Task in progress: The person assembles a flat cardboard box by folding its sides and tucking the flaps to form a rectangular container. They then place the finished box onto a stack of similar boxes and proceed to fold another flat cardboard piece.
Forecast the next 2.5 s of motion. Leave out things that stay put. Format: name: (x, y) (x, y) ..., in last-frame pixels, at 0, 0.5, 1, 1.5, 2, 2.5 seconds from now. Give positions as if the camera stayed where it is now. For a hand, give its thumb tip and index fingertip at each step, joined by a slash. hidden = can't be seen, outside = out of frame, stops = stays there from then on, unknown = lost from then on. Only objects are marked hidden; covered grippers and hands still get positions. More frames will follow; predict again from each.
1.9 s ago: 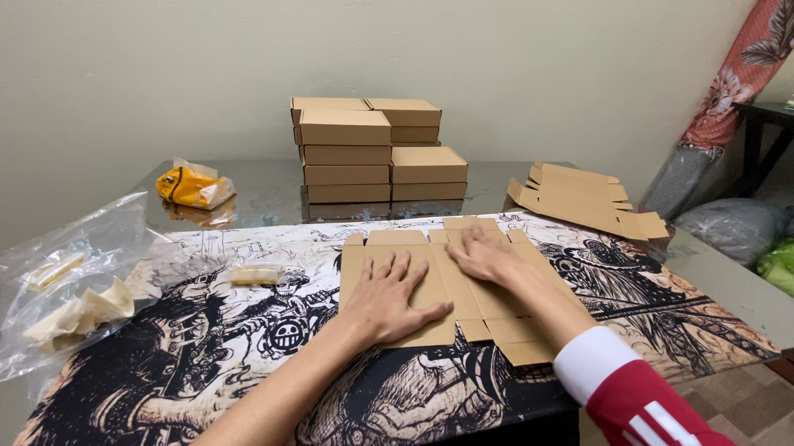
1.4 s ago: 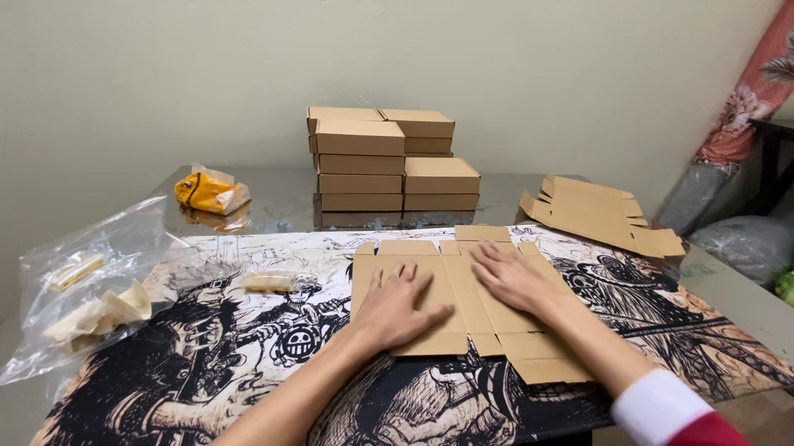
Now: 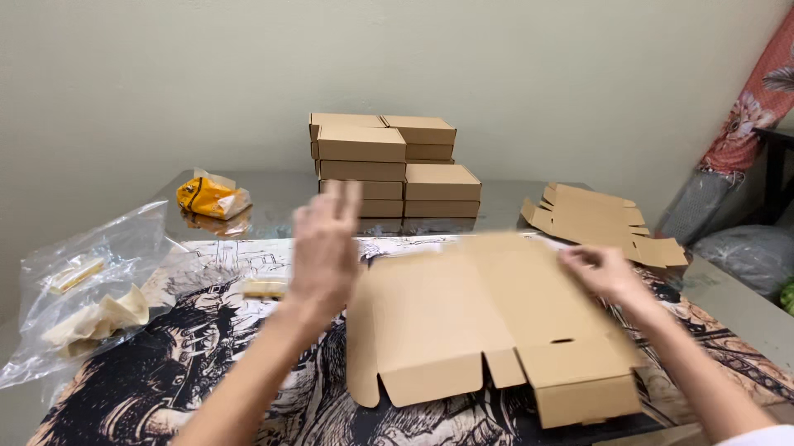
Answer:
left hand: (364, 253)/(355, 190) (471, 296)/(456, 270) (471, 295)/(473, 273) (475, 297)/(480, 278) (470, 293)/(471, 268) (469, 296)/(465, 268)
right hand: (559, 260)/(562, 251) (525, 280)/(529, 283) (507, 275)/(513, 288) (489, 265)/(496, 258) (476, 262)/(482, 253) (467, 265)/(463, 256)

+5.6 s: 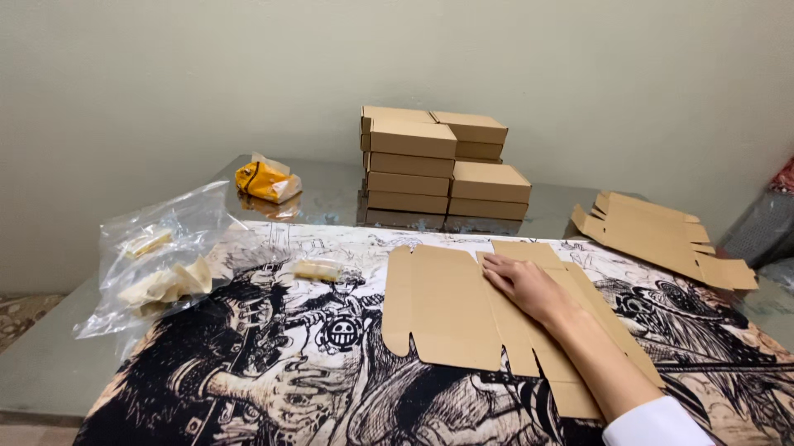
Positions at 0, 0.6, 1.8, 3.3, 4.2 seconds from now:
left hand: outside/(532, 440) (437, 274)/(420, 254) (423, 237)/(416, 242) (447, 267)/(425, 247) (470, 278)/(453, 258)
right hand: (489, 272)/(475, 265) (460, 264)/(463, 270) (416, 273)/(412, 273) (489, 345)/(487, 278) (501, 298)/(496, 270)

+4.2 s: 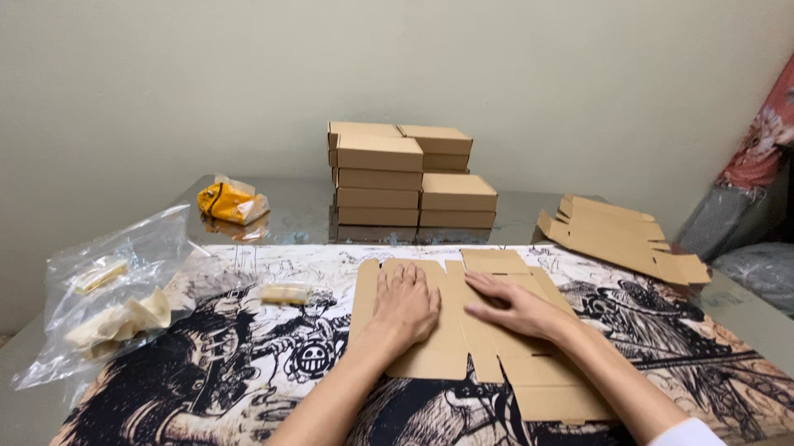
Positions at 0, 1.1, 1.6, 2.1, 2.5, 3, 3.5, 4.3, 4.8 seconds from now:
left hand: (436, 290)/(420, 271) (455, 295)/(437, 271) (455, 294)/(434, 271) (453, 294)/(434, 272) (453, 292)/(432, 270) (480, 309)/(468, 290) (522, 340)/(494, 295) stops
right hand: (467, 309)/(462, 280) (463, 271)/(465, 261) (486, 274)/(505, 267) (461, 282)/(460, 271) (516, 279)/(520, 266) (534, 281)/(528, 273) (554, 322)/(543, 299) (564, 353)/(557, 312) (553, 379)/(555, 304)

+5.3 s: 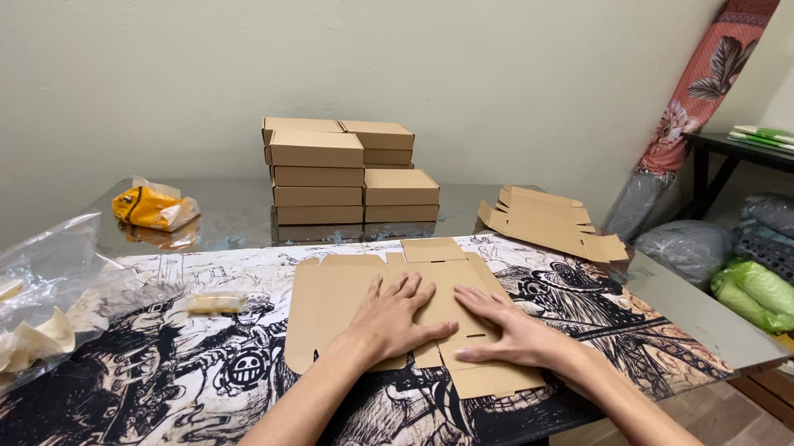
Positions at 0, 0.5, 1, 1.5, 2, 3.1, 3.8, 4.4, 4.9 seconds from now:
left hand: (457, 327)/(435, 284) (457, 325)/(435, 288) (459, 327)/(437, 290) (455, 335)/(435, 290) (457, 334)/(439, 293) (418, 302)/(417, 282) (366, 283)/(368, 268) (358, 279)/(362, 268) (342, 296)/(321, 269)
right hand: (458, 359)/(453, 290) (491, 317)/(488, 283) (474, 277)/(468, 262) (511, 334)/(507, 289) (473, 298)/(485, 273) (428, 274)/(422, 266) (389, 282)/(381, 272) (436, 327)/(433, 296) (515, 301)/(525, 294)

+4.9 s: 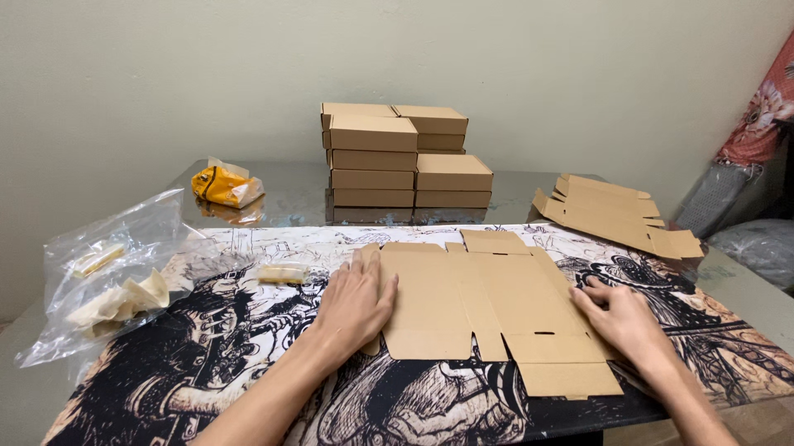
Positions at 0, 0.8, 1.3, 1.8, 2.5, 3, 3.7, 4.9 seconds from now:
flat brown cardboard box blank: (480, 305) (478, 286) (509, 163) (498, 171) (439, 193) (448, 175) (441, 177) (443, 204)
left hand: (394, 277)/(374, 250) (348, 236)/(362, 228) (222, 143)/(279, 113) (400, 258)/(398, 234) (396, 274)/(389, 283) (395, 271)/(389, 277) (390, 278)/(377, 284) (401, 282)/(389, 248)
right hand: (570, 294)/(581, 287) (611, 302)/(590, 249) (640, 225)/(641, 228) (534, 266)/(539, 267) (509, 273)/(509, 269) (510, 278)/(520, 273) (507, 280)/(511, 275) (520, 267)/(528, 264)

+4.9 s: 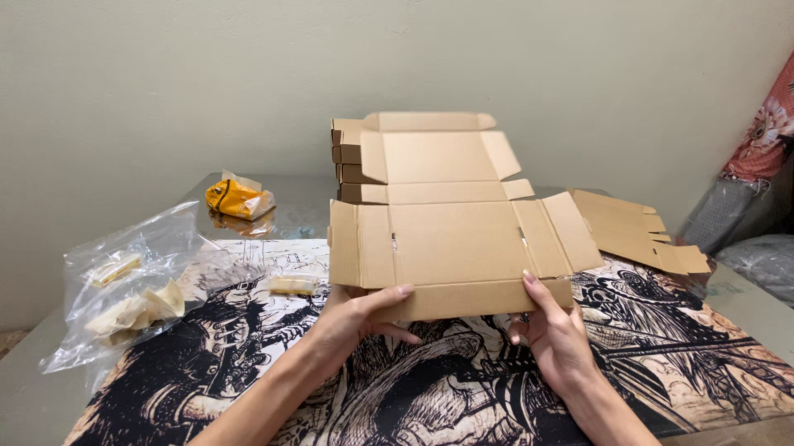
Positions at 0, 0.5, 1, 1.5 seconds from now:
flat brown cardboard box blank: (452, 217) (450, 213) (458, 220) (473, 214)
left hand: (411, 293)/(399, 260) (420, 304)/(415, 275) (417, 296)/(409, 268) (433, 312)/(426, 289)
right hand: (527, 280)/(534, 277) (524, 279)/(526, 278) (515, 285)/(517, 285) (514, 286)/(525, 279)

